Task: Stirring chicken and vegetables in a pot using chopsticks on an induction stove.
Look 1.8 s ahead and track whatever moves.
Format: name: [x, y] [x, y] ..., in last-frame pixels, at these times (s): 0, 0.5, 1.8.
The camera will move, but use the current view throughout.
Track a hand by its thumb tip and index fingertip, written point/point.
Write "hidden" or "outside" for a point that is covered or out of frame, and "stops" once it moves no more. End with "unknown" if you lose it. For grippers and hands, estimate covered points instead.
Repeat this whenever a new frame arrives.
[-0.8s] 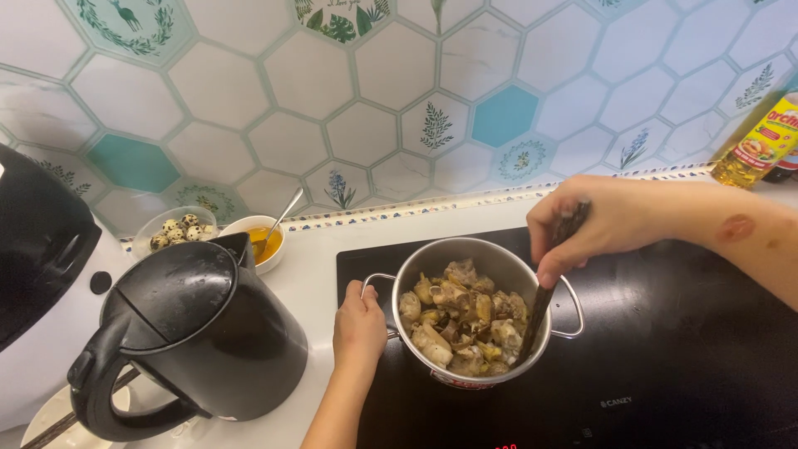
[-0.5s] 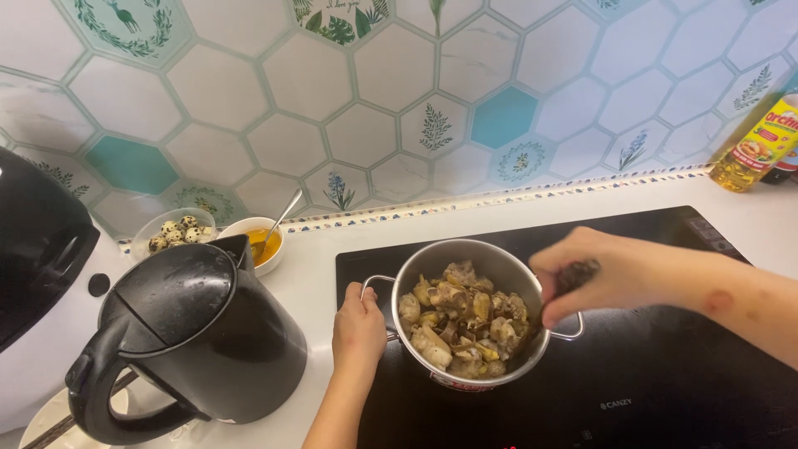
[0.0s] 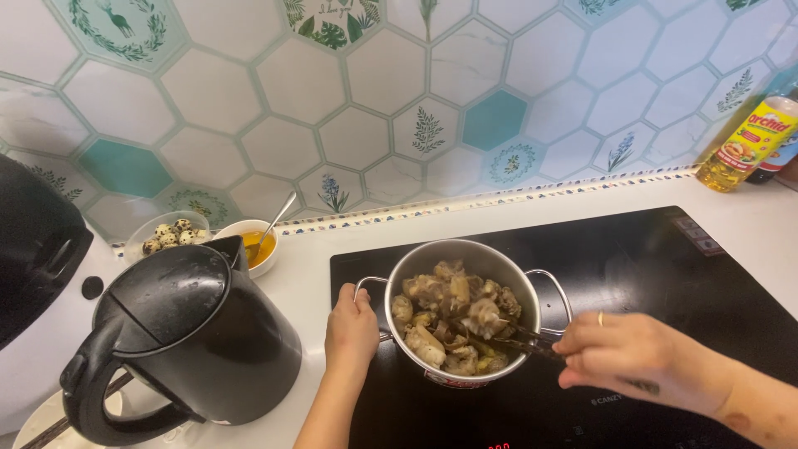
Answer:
dark wooden chopsticks: [551, 349] [578, 298] [577, 320]
right hand: [569, 389]/[577, 368] [593, 297]/[595, 288] [584, 323]/[586, 316]

